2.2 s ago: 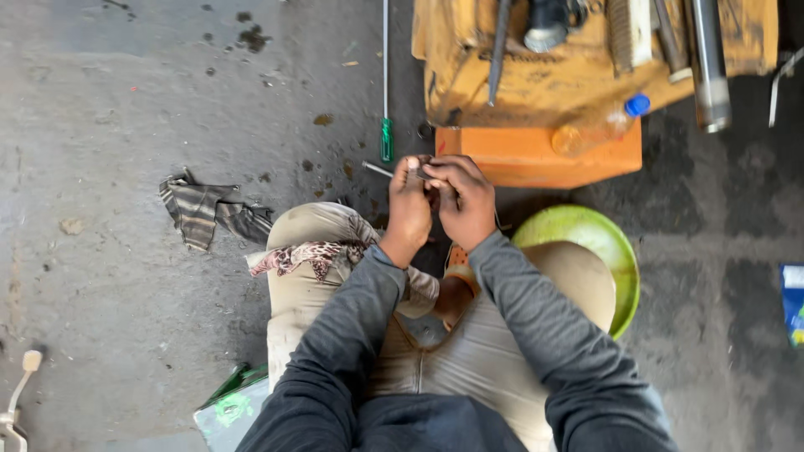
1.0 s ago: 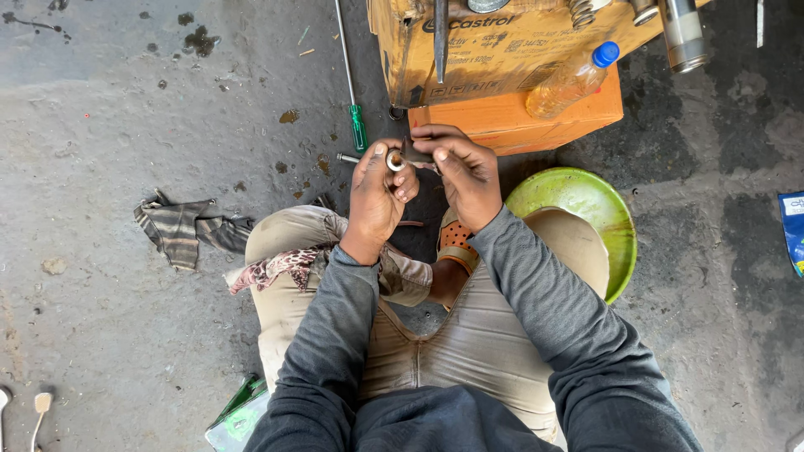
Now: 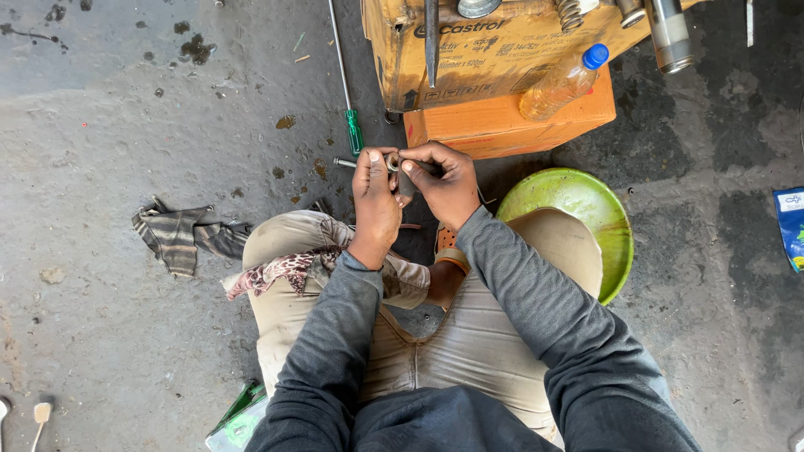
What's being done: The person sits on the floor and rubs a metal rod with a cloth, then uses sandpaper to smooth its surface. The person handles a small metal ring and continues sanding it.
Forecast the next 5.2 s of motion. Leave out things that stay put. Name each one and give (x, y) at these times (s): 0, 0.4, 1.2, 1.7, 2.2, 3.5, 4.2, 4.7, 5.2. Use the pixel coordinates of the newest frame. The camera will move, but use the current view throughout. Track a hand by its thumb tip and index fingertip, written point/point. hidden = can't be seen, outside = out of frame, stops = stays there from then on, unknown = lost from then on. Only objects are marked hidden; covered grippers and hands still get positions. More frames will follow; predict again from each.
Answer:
piece of sandpaper: (410, 180) (405, 180) (424, 161) (411, 166) (417, 142) (423, 149) (420, 150) (434, 154) (432, 149)
left hand: (372, 152)/(395, 156) (365, 152)/(388, 155) (366, 150)/(390, 149) (365, 147)/(385, 143) (382, 151)/(390, 141) (401, 160)/(388, 136) (401, 160)/(398, 139) (416, 166)/(410, 138) (407, 159)/(393, 132)
right hand: (406, 165)/(403, 155) (396, 167)/(394, 160) (419, 169)/(426, 143) (403, 176)/(410, 155) (428, 144)/(417, 142) (414, 153)/(415, 144) (410, 156)/(412, 156) (419, 155)/(424, 149) (419, 149)/(420, 145)

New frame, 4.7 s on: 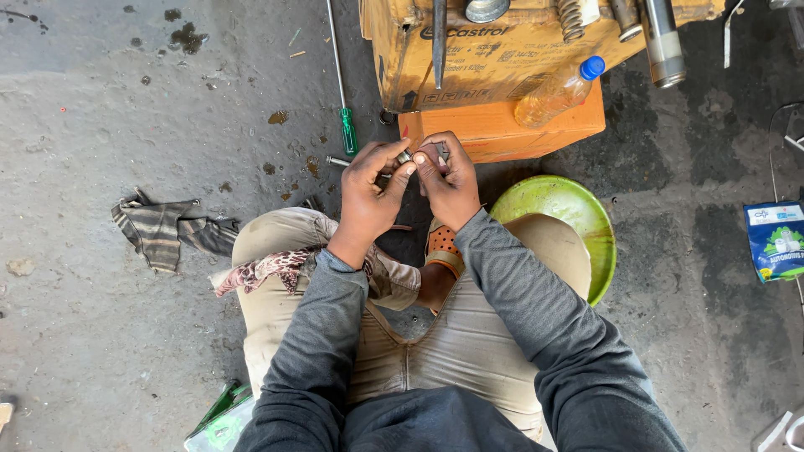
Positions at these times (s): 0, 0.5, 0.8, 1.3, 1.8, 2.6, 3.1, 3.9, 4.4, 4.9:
small metal ring-shaped cap: (403, 157) (395, 148) (392, 151) (386, 154) (392, 151) (396, 160) (397, 162) (385, 152) (392, 150) (394, 158)
piece of sandpaper: (431, 156) (429, 151) (426, 152) (430, 149) (430, 148) (423, 160) (417, 165) (431, 150) (421, 155) (419, 164)
left hand: (414, 167)/(409, 139) (404, 160)/(391, 132) (399, 162)/(392, 137) (398, 162)/(392, 136) (398, 160)/(392, 136) (408, 168)/(404, 145) (407, 168)/(407, 148) (371, 151)/(383, 147) (393, 159)/(391, 138) (398, 166)/(391, 149)

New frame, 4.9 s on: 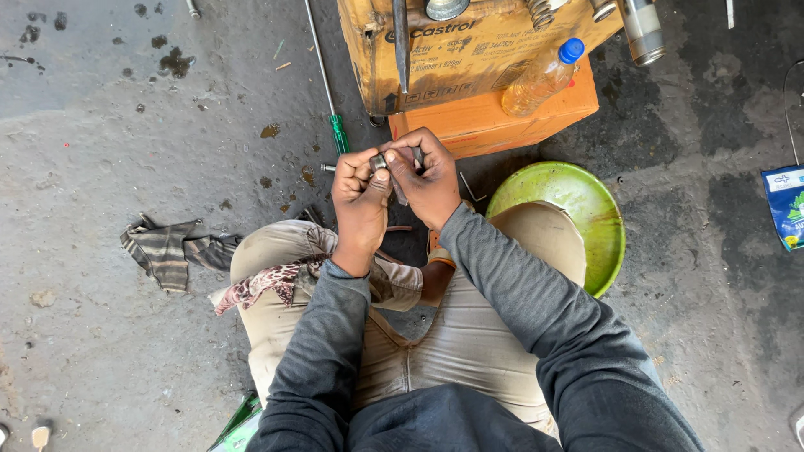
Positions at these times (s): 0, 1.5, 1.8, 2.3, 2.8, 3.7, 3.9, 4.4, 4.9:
piece of sandpaper: (403, 166) (413, 172) (402, 170) (406, 174) (397, 181) stops
left hand: (384, 170)/(375, 153) (355, 160)/(372, 142) (355, 161)/(375, 145) (379, 167)/(394, 149) (353, 161)/(366, 145) (368, 166)/(376, 151) (361, 164)/(371, 147) (363, 163)/(371, 147) (357, 167)/(369, 151)
right hand: (388, 156)/(392, 153) (403, 154)/(405, 151) (394, 158)/(396, 152) (396, 154)/(404, 156) (389, 161)/(395, 166) (388, 160)/(397, 168) (380, 167)/(388, 173) stops

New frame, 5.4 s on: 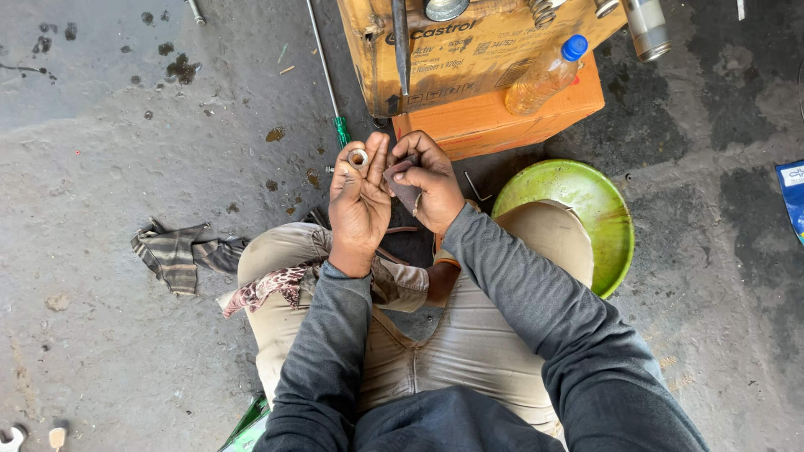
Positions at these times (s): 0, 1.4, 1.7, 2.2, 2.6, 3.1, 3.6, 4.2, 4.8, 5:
small metal ring-shaped cap: (358, 158) (381, 153) (381, 154) (380, 156) (381, 154) hidden hidden (377, 159) hidden hidden
piece of sandpaper: (404, 187) (422, 142) (415, 141) (407, 141) (400, 162) (396, 177) (395, 166) (406, 157) (401, 174) (405, 164)
left hand: (347, 165)/(360, 149) (376, 162)/(375, 143) (379, 165)/(377, 141) (383, 169)/(375, 145) (377, 163)/(373, 137) (368, 162)/(386, 151) (369, 162)/(389, 159) (355, 156)/(374, 147) (374, 163)/(390, 154) (379, 165)/(395, 153)
right hand: (402, 176)/(400, 154) (421, 138)/(425, 133) (416, 139)/(411, 132) (420, 147)/(401, 127) (399, 158)/(394, 148) (386, 175)/(385, 161) (393, 159)/(393, 149) (413, 147)/(409, 140) (394, 160)/(397, 157) (396, 156)/(400, 158)

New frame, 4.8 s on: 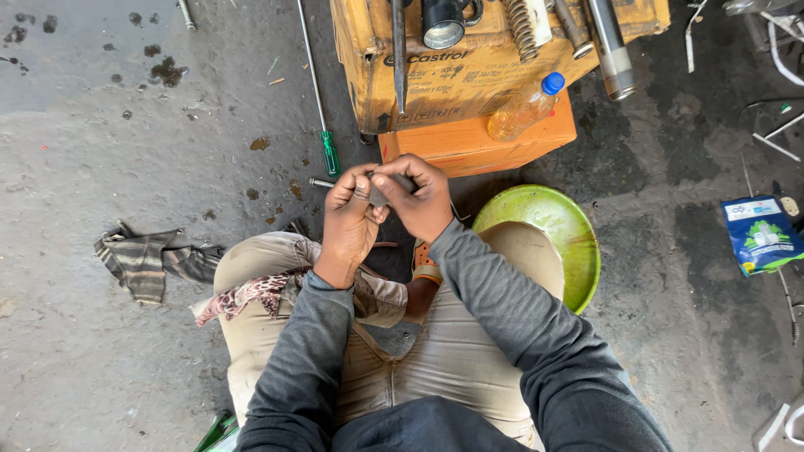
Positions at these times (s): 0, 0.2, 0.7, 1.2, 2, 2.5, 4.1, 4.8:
small metal ring-shaped cap: hidden hidden hidden (386, 175) (362, 177) (357, 179) hidden hidden
piece of sandpaper: (388, 190) (393, 180) (397, 182) (435, 153) (395, 137) (399, 135) (357, 218) (372, 201)
left hand: (362, 177)/(378, 170) (367, 179)/(384, 169) (368, 183)/(384, 172) (374, 175)/(385, 160) (356, 151)/(371, 148) (352, 142)/(370, 147) unknown
right hand: (382, 176)/(385, 172) (384, 172)/(388, 173) (390, 169)/(392, 170) (435, 138)/(436, 141) (396, 108)/(396, 118) (396, 106)/(395, 114) (346, 225)/(354, 217) (359, 207)/(367, 202)

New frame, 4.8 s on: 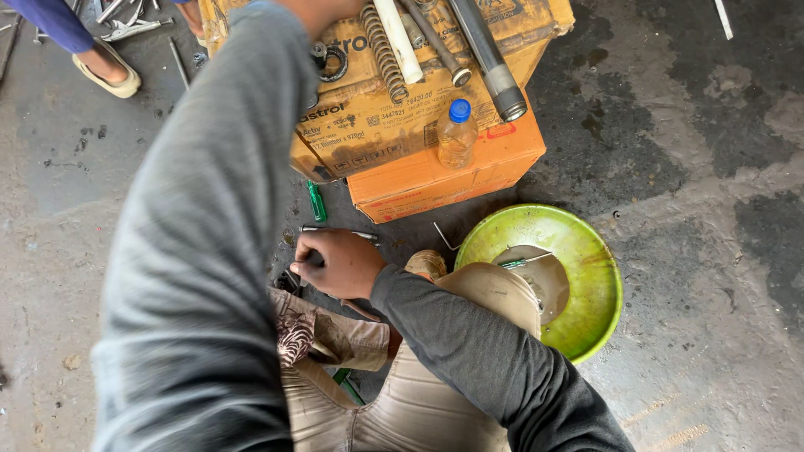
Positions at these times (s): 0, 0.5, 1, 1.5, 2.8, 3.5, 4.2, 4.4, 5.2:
piece of sandpaper: (309, 261) (337, 228) (374, 176) (331, 255) (300, 250) (301, 252) (286, 250) (282, 242) (309, 249)
right hand: (292, 270)/(305, 263) (323, 236)/(331, 226) (402, 160)/(370, 183) (337, 258)/(339, 248) (315, 246)/(319, 217) (313, 254)/(315, 227) (326, 263)/(302, 262) (321, 273)/(301, 264) (328, 234)/(323, 228)

